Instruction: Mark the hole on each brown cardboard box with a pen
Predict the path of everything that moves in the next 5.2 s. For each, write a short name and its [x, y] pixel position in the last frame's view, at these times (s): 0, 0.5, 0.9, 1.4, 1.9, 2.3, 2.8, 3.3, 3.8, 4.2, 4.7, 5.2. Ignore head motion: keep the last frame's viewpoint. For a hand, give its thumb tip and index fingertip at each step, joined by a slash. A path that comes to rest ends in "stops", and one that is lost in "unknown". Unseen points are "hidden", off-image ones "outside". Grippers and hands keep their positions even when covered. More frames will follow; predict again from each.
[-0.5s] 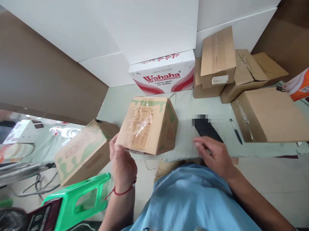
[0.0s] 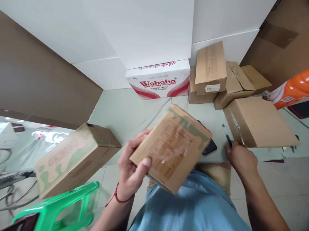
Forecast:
green-patterned cardboard box numbered 2422: [171, 148] [160, 176] [163, 146] [158, 139] [162, 132] [162, 130] [161, 130] [161, 130] [161, 131] [161, 129] [160, 129] [160, 132]
pen with black grip: [227, 137] [253, 155] [193, 149] [208, 154] [206, 150] [198, 151] [209, 149] [209, 153] [221, 138] [220, 138] [224, 139] [224, 139]
black smartphone: [210, 146] [210, 146] [210, 146] [210, 146] [210, 146] [210, 146] [210, 146] [210, 146] [210, 146] [210, 146] [192, 139] [200, 150]
left hand: [149, 156]/[147, 137] [114, 167]/[126, 166] [144, 189]/[136, 161] [165, 170]/[170, 157] [178, 162]/[180, 148] stops
right hand: [227, 146]/[231, 148] [225, 142]/[223, 142] [182, 137]/[179, 137] [219, 143]/[207, 146] [191, 150]/[188, 150] [185, 150]/[183, 148] [194, 148]/[192, 149] [195, 151]/[192, 150] [205, 145]/[208, 150] [217, 143]/[224, 137] [196, 144]/[207, 135] [203, 152]/[216, 140]

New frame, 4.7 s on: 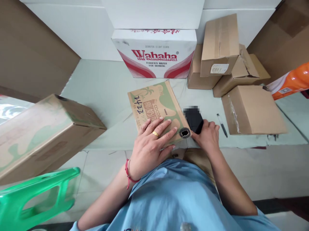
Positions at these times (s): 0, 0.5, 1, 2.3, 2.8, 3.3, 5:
green-patterned cardboard box numbered 2422: [157, 109] [158, 111] [157, 108] [159, 117] [125, 109] [108, 90] [80, 61]
larger green-patterned cardboard box: [47, 136] [47, 136] [47, 136] [47, 136] [47, 136] [47, 136] [40, 108]
black smartphone: [194, 121] [206, 130] [192, 149] [202, 127] stops
left hand: [175, 144]/[177, 130] [176, 145]/[177, 129] [176, 144]/[176, 132] [128, 146]/[144, 140] [111, 135]/[110, 135] [130, 109]/[135, 101] [80, 116]/[59, 110]
right hand: [191, 131]/[203, 123] [199, 138]/[212, 127] [182, 162]/[203, 140] [183, 134]/[180, 116] [148, 141]/[145, 118] [166, 129]/[162, 124] [173, 138]/[166, 137]

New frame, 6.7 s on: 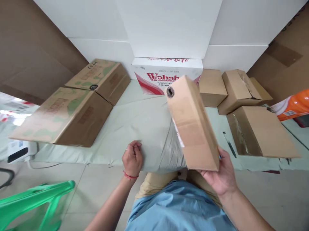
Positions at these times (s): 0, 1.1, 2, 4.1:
small brown box with white label: [192, 125] [182, 132] [173, 135] [149, 164]
left hand: [135, 146]/[139, 143] [143, 146]/[145, 146] [156, 150]/[157, 142] [148, 197]/[146, 180]
right hand: [216, 144]/[207, 141] [200, 152]/[192, 149] [189, 169]/[186, 152] unknown

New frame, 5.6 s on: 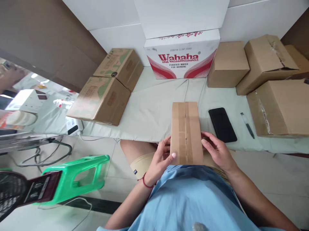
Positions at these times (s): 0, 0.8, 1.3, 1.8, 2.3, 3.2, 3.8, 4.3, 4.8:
pen with black grip: [248, 125] [248, 125] [247, 125] [237, 126] [220, 129] [213, 129] [219, 131] [214, 137] [251, 125]
small brown box with white label: [186, 133] [174, 127] [176, 116] [177, 113] [178, 113] [176, 113] [177, 113] [177, 113] [165, 115]
left hand: [174, 151]/[173, 136] [158, 140]/[169, 140] [163, 135]/[158, 133] [182, 141]/[180, 127] [191, 141]/[183, 129] [192, 142]/[183, 128] [192, 142]/[183, 129] [192, 142]/[183, 129] [158, 144]/[152, 136]
right hand: [203, 138]/[198, 134] [220, 132]/[215, 127] [244, 135]/[250, 137] unknown

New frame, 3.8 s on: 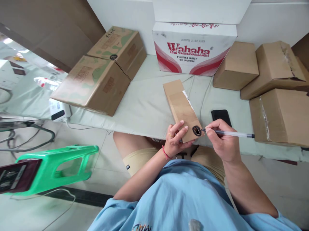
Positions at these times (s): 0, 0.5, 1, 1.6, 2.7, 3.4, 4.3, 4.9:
pen with black grip: [229, 133] [224, 139] [253, 130] hidden [232, 130] stops
black smartphone: [222, 119] [222, 119] [222, 119] [222, 125] [197, 132] [186, 129] [219, 121] [218, 124]
small brown box with white label: [182, 110] [181, 109] [168, 110] [177, 103] [195, 102] [199, 97] [131, 76] [143, 73]
left hand: [193, 142]/[187, 127] [193, 142]/[187, 128] [157, 141]/[151, 132] [180, 124]/[162, 113] [180, 124]/[169, 108] [178, 124]/[168, 113] [124, 86]/[129, 91] [134, 84]/[131, 85]
right hand: [206, 128]/[207, 132] [201, 134]/[202, 138] [239, 133]/[250, 144] [214, 135]/[229, 131] [194, 152]/[207, 126] [180, 147]/[197, 122] [213, 128]/[227, 119] [256, 137]/[265, 128]

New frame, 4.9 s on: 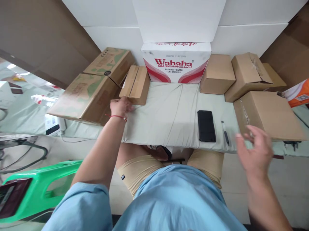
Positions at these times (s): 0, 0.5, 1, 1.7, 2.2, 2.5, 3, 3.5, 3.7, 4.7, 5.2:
medium brown box with clear tape: [269, 116] [258, 122] [259, 123] [170, 127] [161, 134] [151, 132] [142, 127] [146, 123] [150, 127] [183, 152] [168, 129]
left hand: [127, 95]/[124, 97] [189, 139]/[187, 143] [256, 139]/[245, 121] [158, 147]/[151, 152] [141, 150]/[144, 146] [138, 149]/[139, 143] [125, 140]/[150, 134] [139, 137]/[160, 134] [137, 143]/[159, 139] [152, 153]/[159, 149] [133, 151]/[147, 135]
right hand: [238, 135]/[245, 126] [292, 133]/[289, 138] [272, 143]/[274, 135] [182, 147]/[182, 138] [180, 149]/[176, 141] [177, 148]/[173, 137] [180, 127]/[178, 125] [177, 133]/[175, 133] [180, 130]/[177, 131] unknown

